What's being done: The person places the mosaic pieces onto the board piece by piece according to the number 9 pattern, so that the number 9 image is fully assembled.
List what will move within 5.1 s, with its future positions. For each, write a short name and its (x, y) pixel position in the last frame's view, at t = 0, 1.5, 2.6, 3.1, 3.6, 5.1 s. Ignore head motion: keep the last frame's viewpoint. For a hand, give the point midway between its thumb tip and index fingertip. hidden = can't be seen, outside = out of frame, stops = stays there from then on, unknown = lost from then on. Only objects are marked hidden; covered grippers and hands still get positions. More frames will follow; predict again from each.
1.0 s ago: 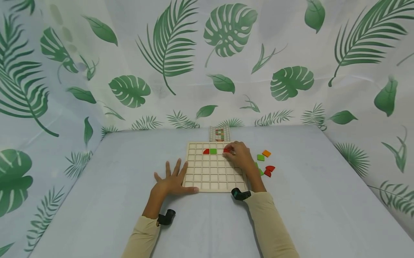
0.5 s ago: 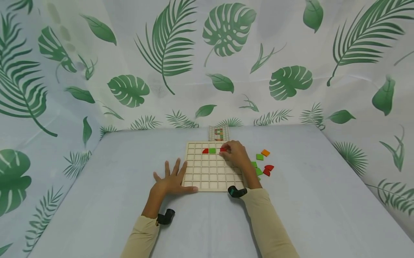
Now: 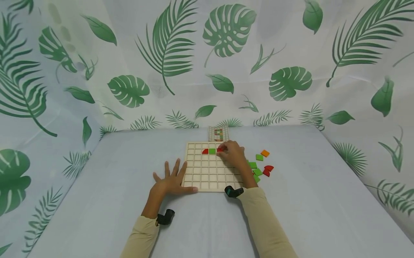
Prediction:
right hand: (224, 151) (224, 151) (231, 147) (253, 147) (262, 153) (265, 156)

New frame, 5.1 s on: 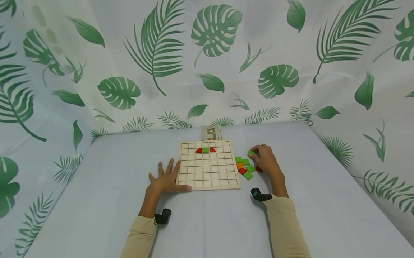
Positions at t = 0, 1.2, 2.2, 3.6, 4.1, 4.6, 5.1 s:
green square tile: (251, 153) (238, 151) (218, 153) (201, 155) stops
right hand: (257, 153) (244, 151) (224, 153) (207, 156) stops

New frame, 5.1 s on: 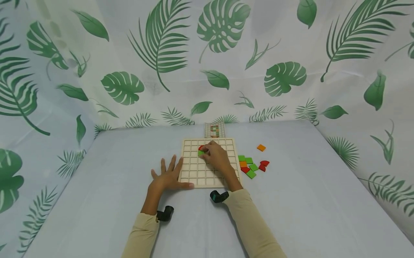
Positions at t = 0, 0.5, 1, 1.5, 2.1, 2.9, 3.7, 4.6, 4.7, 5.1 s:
right hand: (207, 154) (208, 153) (208, 154) (209, 153) (212, 151) (229, 148) (246, 156) stops

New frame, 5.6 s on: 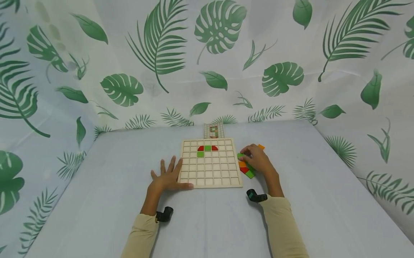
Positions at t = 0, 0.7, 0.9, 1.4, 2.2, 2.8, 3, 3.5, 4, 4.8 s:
green square tile: (241, 156) (242, 154) (242, 154) (241, 152) (232, 152) (223, 153) (221, 153) (217, 153) stops
right hand: (247, 156) (248, 155) (248, 155) (246, 154) (238, 153) (229, 153) (227, 153) (223, 153) stops

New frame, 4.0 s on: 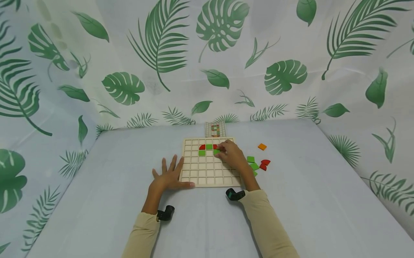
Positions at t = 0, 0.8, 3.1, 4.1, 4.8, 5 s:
right hand: (223, 152) (223, 152) (236, 150) (266, 157) (270, 162) (271, 160)

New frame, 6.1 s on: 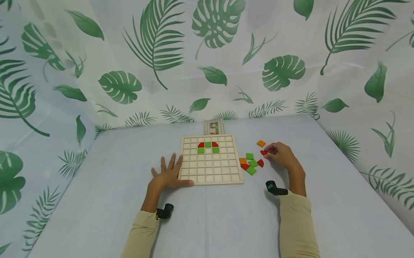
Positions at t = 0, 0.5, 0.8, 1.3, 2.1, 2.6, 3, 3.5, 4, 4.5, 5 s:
red quarter-circle tile: (264, 153) (264, 152) (264, 152) (264, 152) (249, 145) (234, 145) (222, 148) (210, 153) (203, 156) stops
right hand: (272, 153) (271, 154) (271, 153) (270, 153) (256, 146) (240, 146) (228, 149) (217, 154) (210, 157) stops

